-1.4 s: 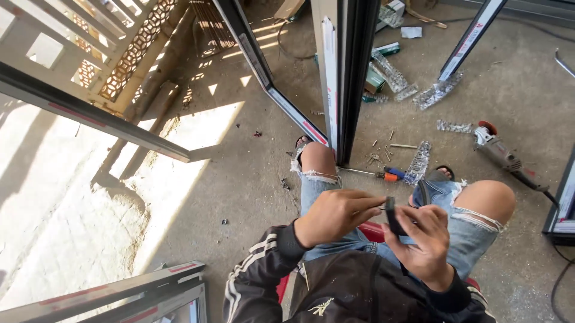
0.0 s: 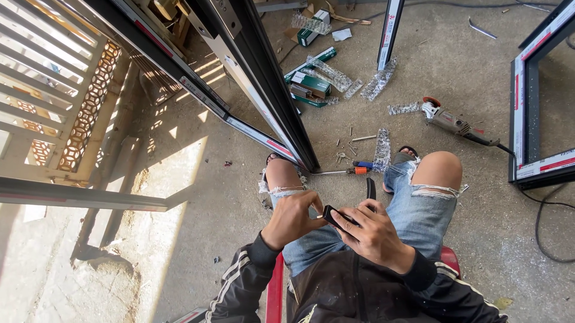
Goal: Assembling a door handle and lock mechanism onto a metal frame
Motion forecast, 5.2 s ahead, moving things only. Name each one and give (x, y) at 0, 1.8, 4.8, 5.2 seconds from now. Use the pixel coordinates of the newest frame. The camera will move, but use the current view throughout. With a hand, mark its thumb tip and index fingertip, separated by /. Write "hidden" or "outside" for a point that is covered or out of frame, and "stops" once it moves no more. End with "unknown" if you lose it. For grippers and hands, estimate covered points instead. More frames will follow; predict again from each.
black lever door handle with backplate: (346, 214) (356, 192) (393, 98) (442, 84)
left hand: (327, 220)/(319, 212) (336, 201)/(336, 201) (379, 98)/(374, 106) (353, 162)/(355, 158)
right hand: (338, 226)/(331, 213) (369, 218)/(353, 197) (381, 102)/(385, 105) (445, 81)/(437, 82)

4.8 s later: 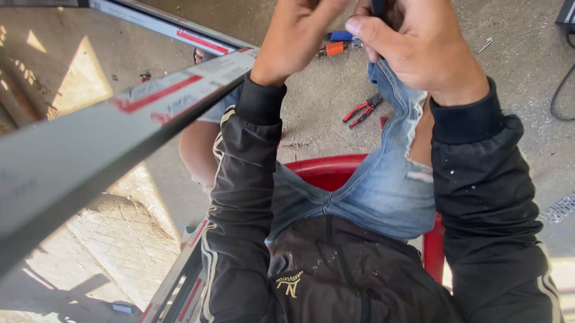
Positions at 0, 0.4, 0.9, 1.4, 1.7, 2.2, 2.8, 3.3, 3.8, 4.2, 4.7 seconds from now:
black lever door handle with backplate: (379, 7) outside outside outside outside outside (291, 120) (278, 126) (289, 129) (305, 164) (302, 166)
short silver threaded post: hidden hidden hidden hidden hidden hidden hidden (303, 142) (309, 161) (321, 202) (319, 201)
short silver threaded post: hidden (294, 11) (294, 11) (294, 11) (294, 11) (294, 11) (294, 11) outside outside (307, 135) (302, 138)
left hand: outside/(338, 10) (321, 28)/(323, 21) outside/(328, 3) (368, 33)/(364, 19) (356, 39)/(348, 29) outside/(354, 17) (270, 95)/(290, 105) (266, 105)/(279, 121) (272, 85)/(294, 85) (288, 125)/(318, 112) (286, 128)/(312, 109)
right hand: (350, 21)/(360, 30) outside outside outside (390, 0)/(393, 12) (370, 14)/(340, 1) outside (291, 21)/(295, 25) outside (315, 133)/(312, 123) (309, 133)/(304, 129)

